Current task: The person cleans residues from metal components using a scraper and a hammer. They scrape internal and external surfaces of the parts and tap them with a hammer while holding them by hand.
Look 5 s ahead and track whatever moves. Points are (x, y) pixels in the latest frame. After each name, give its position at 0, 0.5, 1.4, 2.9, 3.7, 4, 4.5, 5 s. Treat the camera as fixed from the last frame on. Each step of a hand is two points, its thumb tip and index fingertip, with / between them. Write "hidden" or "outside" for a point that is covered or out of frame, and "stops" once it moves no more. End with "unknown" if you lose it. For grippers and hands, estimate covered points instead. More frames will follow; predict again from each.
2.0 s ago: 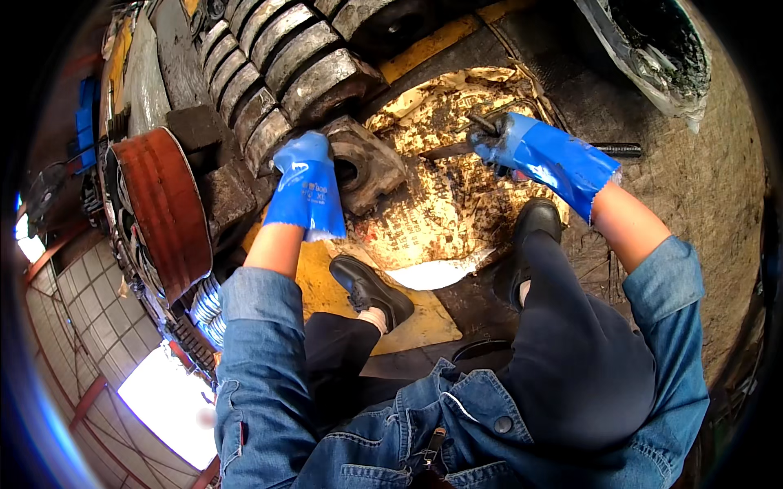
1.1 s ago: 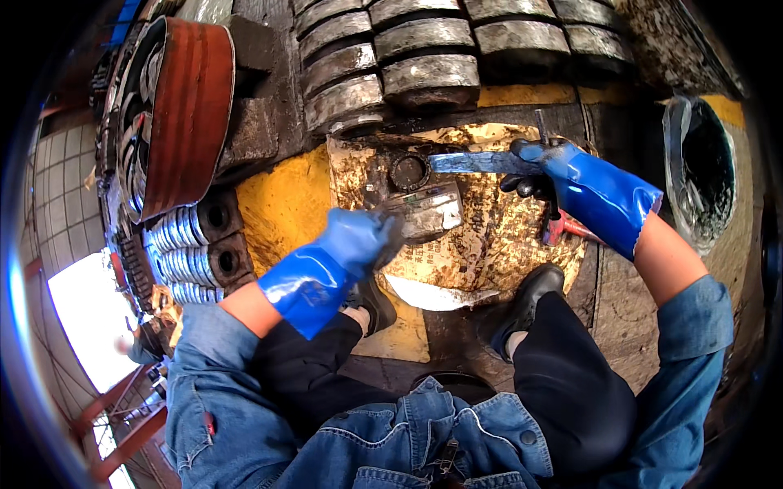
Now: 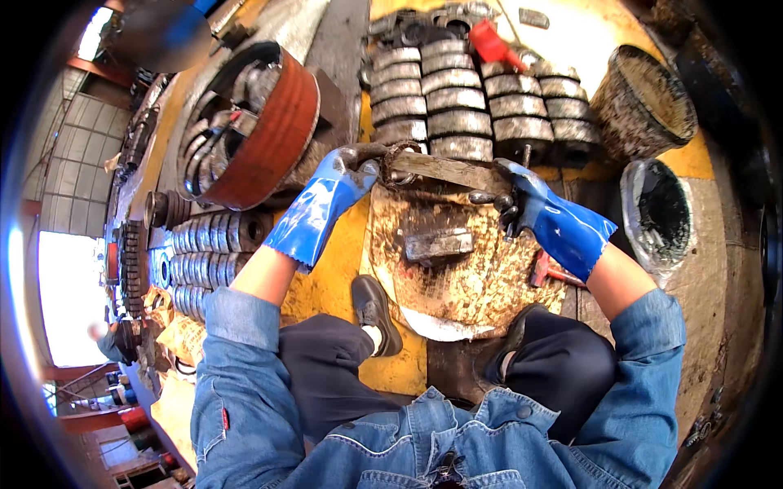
flat steel scraper with cross rod: (455, 175) (457, 188) (424, 189) (380, 261) (409, 236) (406, 253) (400, 289) (389, 286)
dark greasy seal ring: (401, 163) (367, 146) (346, 147) (329, 174) (344, 207) (349, 232) (354, 272) (363, 269)
left hand: (376, 166)/(386, 153) (331, 204)/(334, 173) (339, 196)/(338, 179) (321, 189)/(321, 178) (328, 208)/(332, 199) (329, 231)/(334, 222) (322, 256)/(328, 248) (328, 249)/(334, 241)
right hand: (497, 161)/(479, 178) (528, 196)/(511, 204) (494, 194)/(479, 210) (413, 300)/(403, 265) (478, 296)/(448, 256) (490, 300)/(445, 276) (485, 321)/(446, 307) (472, 314)/(431, 304)

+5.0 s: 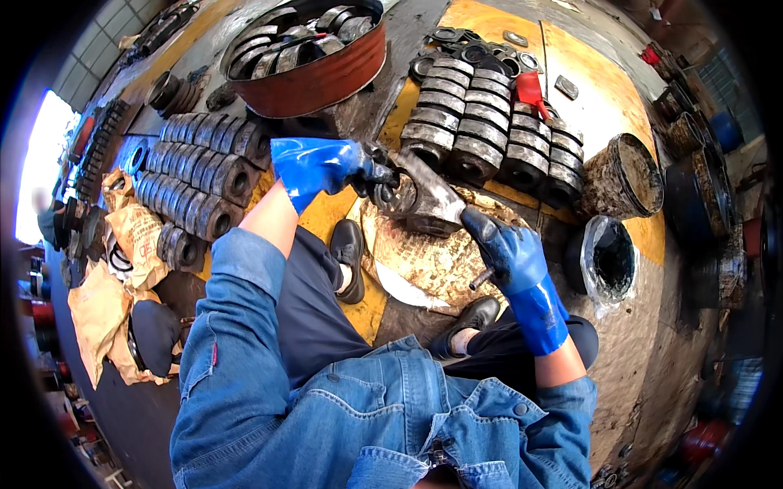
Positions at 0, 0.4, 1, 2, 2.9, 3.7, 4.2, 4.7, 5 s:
flat steel scraper with cross rod: (440, 194) (441, 178) (453, 168) (462, 176) (504, 152) (590, 308) (596, 327) (593, 290) (583, 297)
dark greasy seal ring: (394, 192) (414, 142) (410, 139) (415, 110) (426, 126) (424, 143) (434, 138) (424, 145) (434, 145)
left hand: (380, 161)/(383, 159) (410, 143)/(411, 142) (412, 148)/(416, 140) (398, 118)/(400, 106) (403, 118)/(420, 118) (404, 142)/(410, 136) (414, 134)/(420, 127) (403, 143)/(410, 136) (415, 142)/(422, 133)
right hand: (490, 238)/(474, 213) (479, 234)/(468, 206) (469, 211)/(466, 192) (477, 189)/(463, 187) (519, 194)/(524, 177) (594, 325)/(584, 318) (605, 336)/(598, 332) (583, 303)/(585, 300) (568, 313)/(570, 315)

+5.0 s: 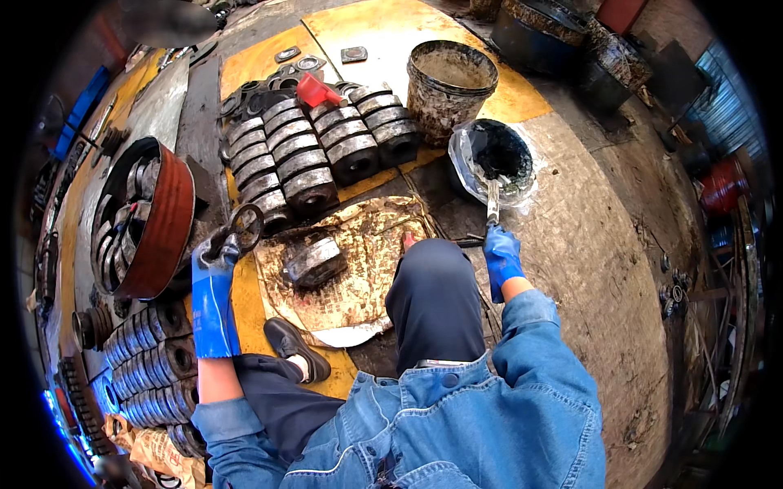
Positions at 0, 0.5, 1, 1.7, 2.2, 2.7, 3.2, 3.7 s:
flat steel scraper with cross rod: (493, 205) (420, 136) (282, 201) (270, 205) (270, 216) (246, 255) (257, 258) (268, 244)
dark greasy seal ring: (246, 227) (225, 215) (225, 214) (231, 216) (235, 227) (240, 253) (248, 273) (241, 266)
left hand: (231, 240)/(231, 228) (210, 236)/(211, 224) (204, 231)/(220, 221) (233, 234)/(225, 217) (222, 239)/(221, 230) (235, 253)/(233, 247) (239, 266)/(238, 260) (233, 258)/(236, 258)
right hand: (492, 230)/(497, 229) (452, 158)/(445, 156) (326, 175)/(315, 196) (312, 186)/(310, 198) (302, 193)/(291, 208) (304, 264)/(285, 248) (302, 255)/(288, 245) (305, 241)/(308, 239)

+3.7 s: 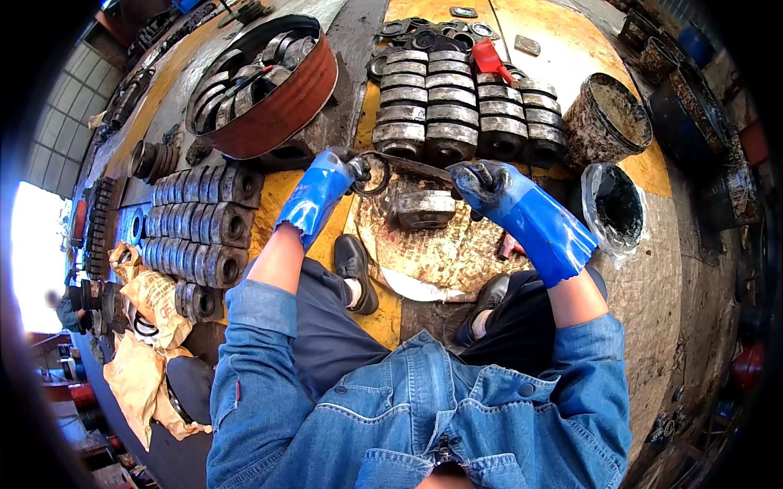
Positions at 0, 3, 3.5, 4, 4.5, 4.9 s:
flat steel scraper with cross rod: (420, 169) (427, 126) (474, 111) (450, 129) (504, 94) (617, 224)
dark greasy seal ring: (369, 174) hidden hidden (384, 108) (377, 132) (390, 137)
right hand: (458, 187)/(458, 186) (473, 147)/(454, 145) (518, 143)/(484, 146) (487, 153)/(473, 150) (552, 112)/(536, 118) (616, 235)/(614, 239)

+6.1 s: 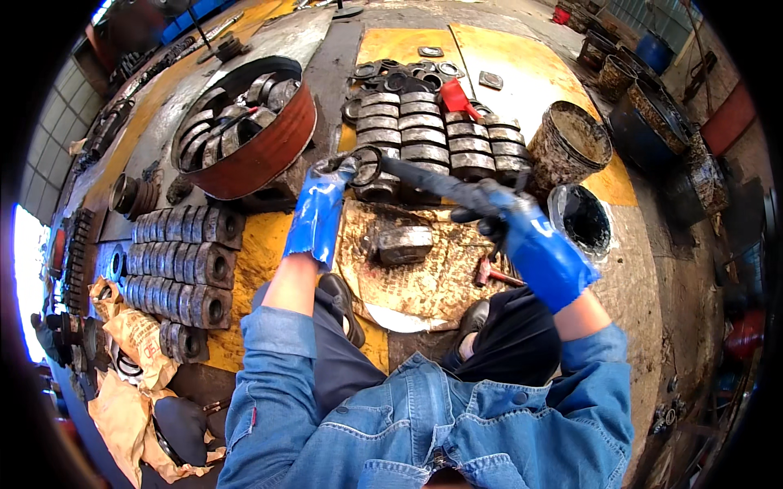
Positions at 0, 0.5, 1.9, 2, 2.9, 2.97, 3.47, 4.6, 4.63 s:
flat steel scraper with cross rod: (431, 182) (432, 180) (409, 203) (412, 203) (421, 196) (419, 197) (418, 199) (413, 184) (413, 183)
dark greasy seal ring: (363, 165) (383, 159) (369, 210) (368, 207) (359, 184) (355, 183) (356, 165) hidden hidden
left hand: (355, 160)/(354, 155) (374, 179)/(372, 164) (359, 196)/(359, 191) (361, 194)/(360, 189) (350, 172)/(348, 169) (348, 170)/(347, 167) (350, 161)/(344, 153) unknown
right hand: (485, 183)/(471, 190) (469, 185)/(448, 189) (448, 230)/(437, 209) (446, 227)/(436, 210) (457, 198)/(443, 210) (455, 197)/(440, 210) (447, 192)/(428, 200) (455, 195)/(437, 197) (456, 194)/(438, 197)

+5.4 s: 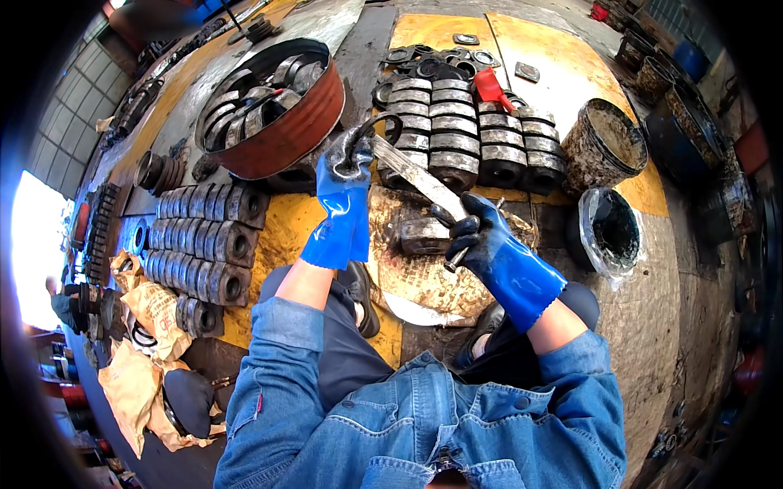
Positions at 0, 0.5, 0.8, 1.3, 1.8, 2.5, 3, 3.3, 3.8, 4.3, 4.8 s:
flat steel scraper with cross rod: (422, 180) (445, 171) (433, 172) (534, 153) (602, 266) (622, 243) (472, 206) (518, 194) (637, 156) (559, 159) (526, 198)
dark greasy seal ring: (380, 133) (389, 146) (389, 158) (377, 177) (382, 184) (395, 176) (423, 174) (487, 150) (619, 140) hidden hidden
left hand: (363, 149)/(356, 131) (373, 151)/(368, 136) (373, 160)/(375, 147) (375, 176)/(376, 166) (371, 184)/(372, 173) (390, 174)/(386, 167) (423, 169)/(430, 158) (422, 188)/(433, 181) (412, 177)/(411, 170) (410, 180)/(403, 174) (404, 227)/(397, 225)
right hand: (470, 193)/(451, 195) (485, 177)/(475, 180) (471, 192)/(466, 195) (577, 167)/(567, 177) (597, 283)/(598, 285) (620, 261)/(617, 256) (513, 219)/(493, 221) (556, 211)/(537, 214) (651, 148)/(641, 143) (597, 177)/(586, 180) (543, 188)/(533, 201)

